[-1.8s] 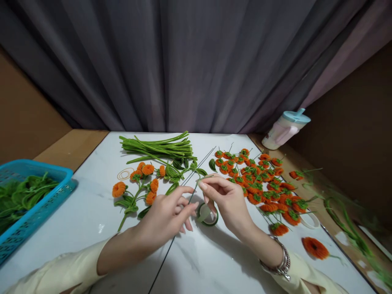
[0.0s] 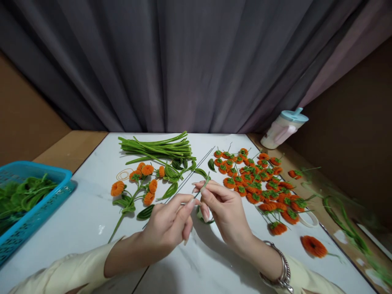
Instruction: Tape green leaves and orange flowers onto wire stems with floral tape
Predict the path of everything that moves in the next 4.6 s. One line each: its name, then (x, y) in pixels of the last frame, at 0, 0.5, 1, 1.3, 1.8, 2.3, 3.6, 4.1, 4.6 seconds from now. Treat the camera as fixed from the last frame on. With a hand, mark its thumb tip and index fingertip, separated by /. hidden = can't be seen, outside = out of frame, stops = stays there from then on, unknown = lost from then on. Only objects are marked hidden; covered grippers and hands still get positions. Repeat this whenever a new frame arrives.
green wire stem with bud: (195, 197) (196, 208) (198, 208) (197, 206) (198, 211) (196, 210) (192, 205) (195, 217) (194, 219)
left hand: (193, 203)/(198, 210) (200, 206)/(202, 228) (204, 213)/(190, 222) (197, 209)/(192, 224) (199, 212)/(195, 235) (192, 206)/(191, 227) (199, 177)/(204, 175) (207, 192)/(233, 196) (204, 190)/(220, 177)
right hand: (200, 188)/(197, 198) (203, 193)/(202, 200) (209, 186)/(208, 191) (210, 192)/(209, 193) (213, 199)/(203, 192) (210, 196)/(202, 194) (195, 188)/(198, 202) (194, 206)/(201, 220) (192, 211)/(200, 227)

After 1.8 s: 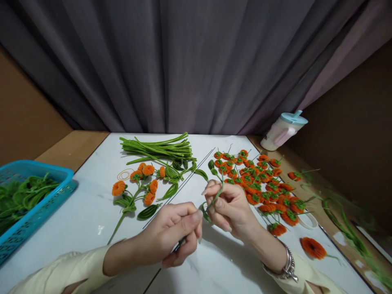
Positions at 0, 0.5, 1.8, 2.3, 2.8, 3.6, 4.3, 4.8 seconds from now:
green wire stem with bud: (199, 211) (197, 210) (193, 205) (196, 217) (195, 218) (195, 220) (199, 219) (197, 214)
left hand: (200, 212)/(196, 234) (193, 206)/(192, 226) (200, 177)/(205, 175) (208, 192)/(234, 196) (205, 190)/(221, 178) (200, 185)/(212, 176) (211, 163)/(200, 184) (214, 190)/(211, 194)
right hand: (214, 199)/(204, 192) (211, 196)/(203, 194) (196, 189)/(199, 202) (195, 206)/(202, 220) (193, 211)/(201, 226) (195, 211)/(200, 224) (200, 210)/(204, 222) (198, 200)/(204, 217)

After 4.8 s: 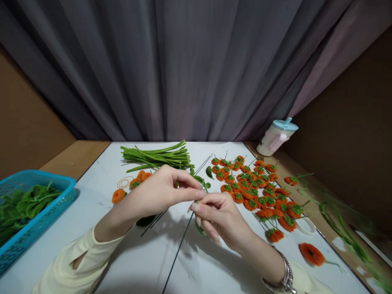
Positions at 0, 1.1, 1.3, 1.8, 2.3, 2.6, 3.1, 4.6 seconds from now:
green wire stem with bud: (190, 218) (191, 220) (192, 223) (189, 219) (190, 210) (189, 207) stops
left hand: (206, 194)/(203, 199) (196, 203)/(210, 186) (197, 200)/(211, 185) (204, 197)/(203, 191) (202, 193)/(196, 193) (199, 185)/(197, 187) (197, 186)/(195, 188) (197, 188)/(193, 189)
right hand: (191, 204)/(197, 221) (189, 208)/(201, 225) (189, 213)/(203, 228) (190, 208)/(193, 221) (190, 197)/(197, 211) (192, 193)/(193, 201) (190, 193)/(190, 201) (189, 192)/(193, 203)

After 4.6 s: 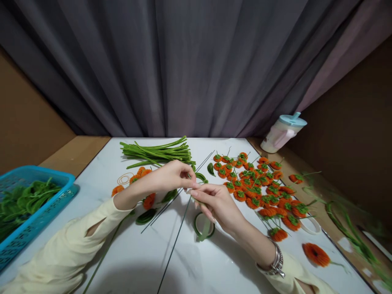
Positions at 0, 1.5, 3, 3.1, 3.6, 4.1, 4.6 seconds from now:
green wire stem with bud: (187, 206) (188, 216) (187, 215) (187, 215) (191, 223) (211, 230) (203, 202)
left hand: (198, 186)/(194, 187) (200, 196)/(193, 196) (201, 189)/(203, 196) (201, 190)/(203, 197) (205, 204)/(204, 212) (227, 202)/(231, 222) (192, 227)/(184, 224)
right hand: (190, 191)/(194, 201) (191, 208)/(188, 212) (192, 199)/(191, 208) (191, 199)/(189, 207) (194, 209)/(188, 217) (209, 212)/(205, 227) (213, 176)/(210, 182)

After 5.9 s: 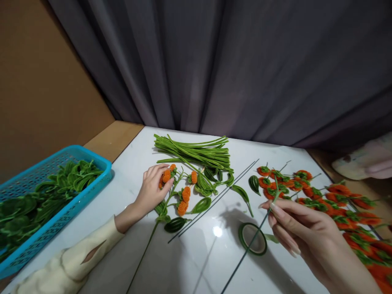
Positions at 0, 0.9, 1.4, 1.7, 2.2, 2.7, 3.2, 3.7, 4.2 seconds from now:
green wire stem with bud: (260, 228) (260, 242) (262, 244) (263, 244) (263, 248) (264, 253) (268, 261) (274, 269) outside
left hand: (170, 178)/(171, 171) (256, 280)/(251, 287) (255, 280)/outside (256, 285)/(245, 293) (255, 291)/(242, 292) outside outside/(252, 293) outside outside/(240, 291)
right hand: (269, 206)/(263, 214) (277, 215)/(272, 229) (282, 223)/(276, 235) (282, 224)/(281, 238) (283, 226)/(273, 234) (285, 230)/(283, 245) (285, 240)/(282, 259) (287, 246)/(289, 271) (299, 279)/(286, 289)

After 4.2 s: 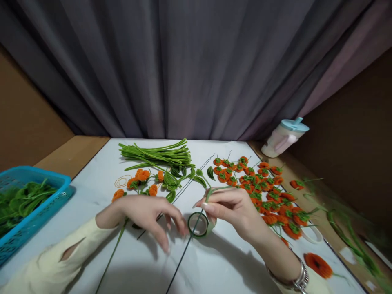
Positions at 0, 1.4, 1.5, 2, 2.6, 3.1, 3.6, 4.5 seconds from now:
green wire stem with bud: (197, 220) (197, 235) (195, 236) (189, 234) (190, 228) (195, 219) (197, 217) (192, 225)
small orange flower: hidden (181, 222) (182, 221) (183, 224) (155, 201) (148, 205) (148, 205) (169, 209)
left hand: (175, 253)/(187, 241) (194, 208)/(187, 224) (194, 209)/(184, 226) (188, 208)/(186, 222) (165, 189)/(159, 199) (135, 177)/(133, 183) (134, 172)/(134, 177) (177, 201)/(184, 219)
right hand: (201, 206)/(200, 217) (202, 220)/(200, 229) (200, 222)/(197, 228) (196, 217)/(193, 225) (197, 211)/(197, 224) (201, 204)/(203, 215) (202, 201)/(207, 214) (198, 207)/(202, 220)

